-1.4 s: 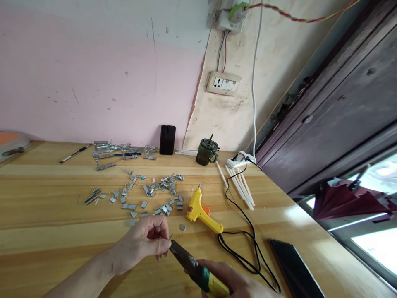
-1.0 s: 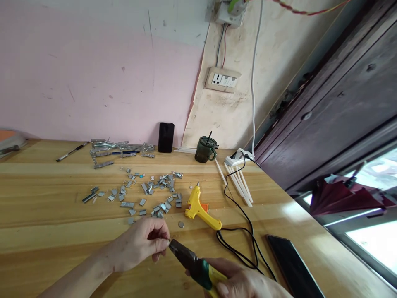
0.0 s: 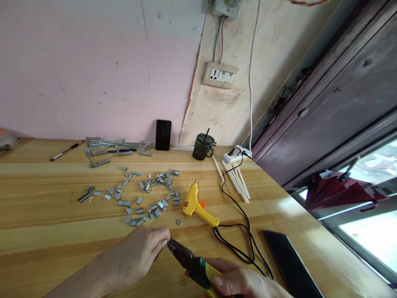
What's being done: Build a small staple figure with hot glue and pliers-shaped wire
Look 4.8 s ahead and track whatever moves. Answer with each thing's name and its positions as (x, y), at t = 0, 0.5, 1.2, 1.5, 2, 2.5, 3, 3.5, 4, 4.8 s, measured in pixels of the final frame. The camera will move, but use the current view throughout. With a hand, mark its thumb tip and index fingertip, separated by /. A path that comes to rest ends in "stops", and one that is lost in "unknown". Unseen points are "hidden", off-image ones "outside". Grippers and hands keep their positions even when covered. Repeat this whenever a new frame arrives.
yellow and green pliers: (198, 271) (201, 268) (199, 266) (195, 265) (195, 264) (193, 261) (193, 257) (194, 240) (181, 276) (171, 271)
small bent wire piece: (167, 242) (170, 238) (170, 233) (169, 231) (168, 229) (167, 227) (164, 229) (162, 233) (154, 213) (169, 236)
left hand: (166, 241)/(160, 259) (169, 236)/(165, 247) (173, 228)/(168, 238) (174, 224)/(165, 237) (172, 222)/(165, 233) (170, 221)/(159, 233) (169, 225)/(155, 235) (168, 228)/(158, 232) (159, 212)/(154, 226) (172, 232)/(166, 248)
right hand: (218, 290)/(191, 278) (214, 285)/(196, 277) (213, 278)/(189, 271) (207, 287)/(187, 266) (192, 295)/(184, 255) (196, 291)/(181, 266) (199, 275)/(191, 238) (210, 244)/(192, 220) (195, 290)/(180, 264) (171, 242)/(173, 253)

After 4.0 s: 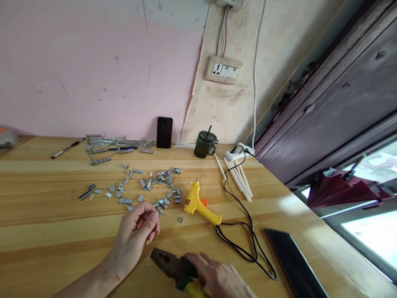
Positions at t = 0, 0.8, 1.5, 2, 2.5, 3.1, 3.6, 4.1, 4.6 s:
yellow and green pliers: (182, 274) (173, 271) stops
small bent wire piece: (155, 212) (171, 235) (168, 228) (169, 226) (168, 223) (171, 235) (171, 231) (170, 227) (170, 227)
left hand: (160, 211)/(156, 225) (174, 231)/(167, 247) (171, 220)/(163, 233) (171, 224)/(165, 232) (172, 222)/(169, 230) (175, 234)/(171, 243) (168, 232)/(170, 241) (164, 233)/(171, 238) (179, 230)/(170, 240)
right hand: (197, 288)/(182, 262) (173, 241)/(175, 252) (168, 233)/(176, 239) (168, 228)/(176, 237) (169, 224)/(174, 237) (174, 230)/(175, 234) (172, 224)/(176, 230) (172, 218)/(173, 228) (170, 221)/(175, 231)

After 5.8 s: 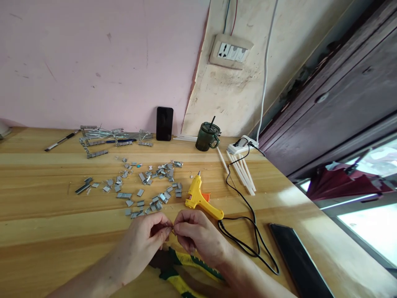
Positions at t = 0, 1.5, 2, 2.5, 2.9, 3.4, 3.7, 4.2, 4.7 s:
yellow and green pliers: (175, 268) hidden hidden (194, 253) (194, 253) (189, 249) stops
small bent wire piece: (172, 228) (160, 208) (164, 214) (165, 213) (167, 215) (166, 213) (162, 209) (163, 211) (163, 212)
left hand: (171, 226)/(174, 237) (159, 209)/(159, 216) (157, 217)/(164, 224) (158, 219)/(166, 227) (163, 222)/(168, 228) (154, 215)/(163, 223) (152, 212)/(162, 218) (159, 216)/(164, 221) (158, 212)/(162, 223)

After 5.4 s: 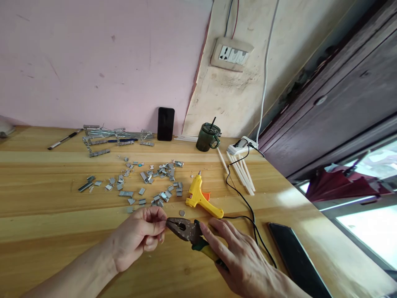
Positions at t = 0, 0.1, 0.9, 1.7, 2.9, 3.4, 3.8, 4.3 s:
yellow and green pliers: (200, 238) (203, 240) (202, 249) (162, 281) (172, 277) stops
small bent wire piece: (166, 222) (169, 233) (151, 208) (162, 221) (171, 232) (171, 232) (173, 237) (172, 239)
yellow hot glue gun: (198, 197) (198, 197) (204, 204) stops
left hand: (173, 223)/(162, 223) (176, 234)/(164, 232) (157, 203)/(153, 213) (169, 217)/(164, 225) (173, 232)/(176, 238) (173, 230)/(174, 237) (171, 237)/(171, 244) (167, 240)/(171, 251)
right hand: (225, 250)/(200, 225) (231, 243)/(204, 227) (223, 263)/(201, 235) (176, 275)/(167, 270) (172, 239)/(178, 250) (175, 233)/(178, 245) (173, 239)/(176, 250) (174, 236)/(174, 246)

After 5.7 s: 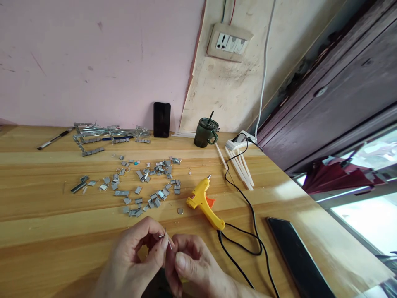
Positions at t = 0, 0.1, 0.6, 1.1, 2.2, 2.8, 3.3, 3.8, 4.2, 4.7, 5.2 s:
small bent wire piece: (167, 239) (165, 236) (173, 240) (173, 236) (177, 245) (182, 273) (173, 239) (171, 229) stops
left hand: (167, 237)/(166, 254) (163, 237)/(164, 251) (163, 240)/(172, 245) (167, 236)/(178, 236) (174, 239)/(178, 250) (184, 264)/(179, 277) (175, 231)/(169, 247) (164, 230)/(168, 235) (167, 230)/(169, 234) (169, 226)/(168, 236) (172, 229)/(171, 236)
right hand: (179, 256)/(174, 274) (176, 249)/(183, 257) (173, 234)/(178, 251) (176, 238)/(177, 249) (183, 249)/(181, 253) (186, 287)/(186, 278) (174, 242)/(180, 253) (177, 228)/(176, 235) stops

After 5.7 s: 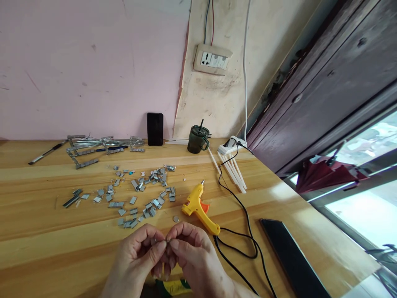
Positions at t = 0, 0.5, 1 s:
small bent wire piece: (167, 243) (170, 269) (167, 248)
left hand: (170, 238)/(166, 248) (170, 264)/(163, 266) (161, 249)/(165, 257)
right hand: (170, 240)/(169, 241) (174, 269)/(170, 277) (174, 246)/(173, 252)

